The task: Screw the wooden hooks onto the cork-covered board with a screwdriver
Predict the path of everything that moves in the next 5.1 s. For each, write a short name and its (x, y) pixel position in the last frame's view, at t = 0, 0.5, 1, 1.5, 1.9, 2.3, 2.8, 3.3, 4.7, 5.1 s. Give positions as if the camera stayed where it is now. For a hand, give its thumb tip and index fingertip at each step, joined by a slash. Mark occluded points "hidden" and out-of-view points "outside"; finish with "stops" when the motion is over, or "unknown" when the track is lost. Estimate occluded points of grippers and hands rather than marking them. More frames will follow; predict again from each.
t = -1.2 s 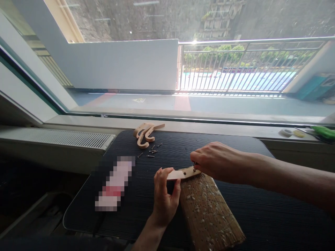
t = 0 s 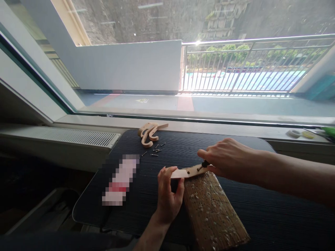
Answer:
black-handled screwdriver: (205, 164) (200, 163) (201, 164) (203, 156) (207, 164) (205, 166) (204, 166) (209, 162) (193, 136) (200, 156)
wooden hook: (187, 173) (187, 172) (186, 172) (187, 173) (198, 171) (199, 171) (201, 171) (200, 170) (190, 150) (185, 154)
cork-covered board: (213, 209) (213, 209) (213, 209) (213, 209) (213, 209) (213, 209) (213, 209) (213, 209) (190, 128) (188, 134)
left hand: (180, 179)/(176, 169) (180, 179)/(176, 168) (180, 179)/(176, 168) (177, 179)/(170, 163) (195, 180)/(195, 174) (197, 172)/(193, 175) (197, 171)/(193, 174) (196, 172)/(193, 174) (190, 143)/(184, 138) (185, 147)/(179, 139)
right hand: (210, 164)/(206, 161) (205, 159)/(209, 163) (211, 165)/(209, 168) (200, 156)/(202, 156) (215, 161)/(213, 166) (209, 163)/(212, 163) (210, 163)/(209, 167) (217, 161)/(217, 165) (198, 135)/(196, 140) (201, 157)/(195, 152)

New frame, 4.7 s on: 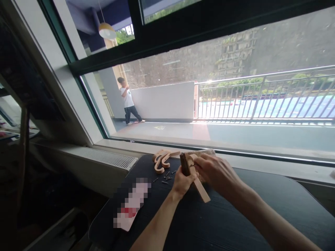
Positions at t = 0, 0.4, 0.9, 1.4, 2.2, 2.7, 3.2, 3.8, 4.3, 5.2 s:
black-handled screwdriver: (195, 165) (206, 187) (204, 185) (193, 178) (198, 180) (196, 179) (199, 179) (197, 177) (197, 182) (194, 180)
wooden hook: (197, 180) (193, 183) (195, 185) (188, 180) (187, 180) (185, 179) (187, 179) (188, 183) stops
cork-covered board: (198, 158) (197, 163) (199, 165) (190, 159) (187, 158) (185, 157) (185, 157) (190, 162) (188, 161) (187, 160)
left hand: (197, 172)/(192, 167) (192, 176)/(188, 168) (194, 179)/(190, 171) (186, 174)/(180, 162) (183, 173)/(177, 163) (182, 171)/(176, 163) (183, 172)/(178, 163) (188, 173)/(183, 169) (186, 174)/(182, 168) (185, 174)/(181, 169)
right hand: (199, 164)/(198, 169) (208, 188)/(202, 182) (206, 187)/(199, 180) (193, 179)/(189, 177) (194, 179)/(193, 180) (199, 182)/(192, 177) (196, 176)/(195, 181) (197, 179)/(194, 179) (197, 185)/(193, 176) (197, 183)/(192, 180)

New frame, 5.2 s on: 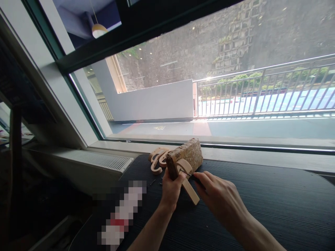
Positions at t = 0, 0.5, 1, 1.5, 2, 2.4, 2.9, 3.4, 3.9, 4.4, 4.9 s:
black-handled screwdriver: (196, 179) (197, 181) (204, 180) (202, 176) (197, 178) (203, 178) (201, 176) (198, 176) (199, 178) (203, 175) (197, 175)
right hand: (199, 183)/(193, 179) (199, 185)/(193, 174) (198, 181)/(195, 187) (201, 182)/(194, 169) (198, 183)/(196, 178) (201, 179)/(199, 176) (199, 176)/(199, 179) (202, 180)/(197, 176) (198, 183)/(196, 171) (199, 176)/(201, 178) (202, 181)/(198, 178)

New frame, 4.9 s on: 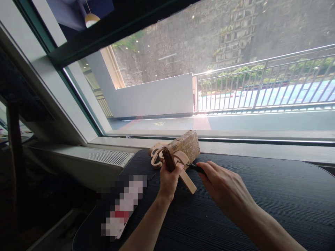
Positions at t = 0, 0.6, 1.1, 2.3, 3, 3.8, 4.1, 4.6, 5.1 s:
black-handled screwdriver: (197, 168) (196, 169) (200, 167) (196, 168) (195, 170) (201, 167) (204, 165) (200, 167) (199, 168)
cork-covered board: (184, 149) (183, 148) (181, 148) (183, 148) (184, 149) (191, 152) (191, 153) (192, 154) (193, 154)
left hand: (182, 164)/(177, 158) (180, 163)/(175, 157) (179, 162)/(174, 155) (181, 163)/(177, 158) (181, 163)/(176, 157) (183, 165)/(178, 162) (183, 165)/(178, 162) (184, 167)/(180, 164) (186, 167)/(181, 163)
right hand: (202, 174)/(197, 171) (200, 174)/(195, 168) (200, 168)/(199, 167) (199, 173)/(194, 169) (198, 175)/(192, 167) (203, 165)/(204, 174) (204, 166)/(203, 168) (199, 172)/(198, 165) (198, 172)/(196, 166)

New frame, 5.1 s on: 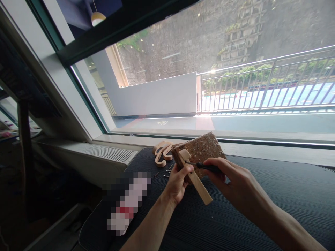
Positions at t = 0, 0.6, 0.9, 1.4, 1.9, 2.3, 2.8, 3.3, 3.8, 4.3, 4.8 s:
black-handled screwdriver: (208, 167) (201, 168) (206, 170) (203, 169) (217, 165) (216, 165) (214, 165) (196, 173) (201, 177) (202, 176) (204, 177)
wooden hook: (194, 178) (195, 180) (197, 181) (193, 177) (205, 188) (205, 188) (201, 185) (192, 179) stops
cork-covered board: (200, 153) (200, 154) (200, 155) (196, 154) (224, 189) (225, 189) (213, 169) (195, 156) (190, 150) stops
left hand: (192, 166)/(187, 162) (196, 169)/(190, 163) (196, 168)/(191, 162) (193, 167)/(186, 162) (206, 175)/(205, 176) (206, 175)/(205, 175) (199, 169)/(196, 164) (191, 167)/(186, 161) (188, 165)/(182, 157) stops
right hand: (207, 172)/(204, 166) (210, 177)/(201, 171) (204, 171)/(205, 169) (207, 175)/(201, 168) (218, 166)/(219, 162) (216, 166)/(217, 163) (217, 168)/(217, 166) (203, 182)/(197, 177) (201, 179)/(196, 170) stops

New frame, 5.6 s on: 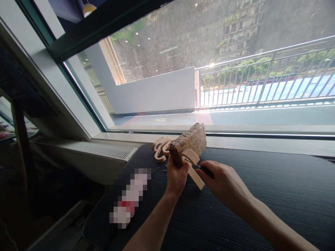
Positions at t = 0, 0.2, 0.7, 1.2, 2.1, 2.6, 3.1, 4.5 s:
black-handled screwdriver: (204, 169) (203, 169) (198, 169) (205, 170) (201, 165) (195, 163) (203, 165) (203, 166)
right hand: (198, 169)/(201, 175) (197, 168)/(198, 177) (196, 167)/(196, 178) (198, 169)/(200, 179) (203, 169)/(196, 162) (208, 171)/(196, 167) (205, 169)/(203, 163) (200, 166)/(201, 173)

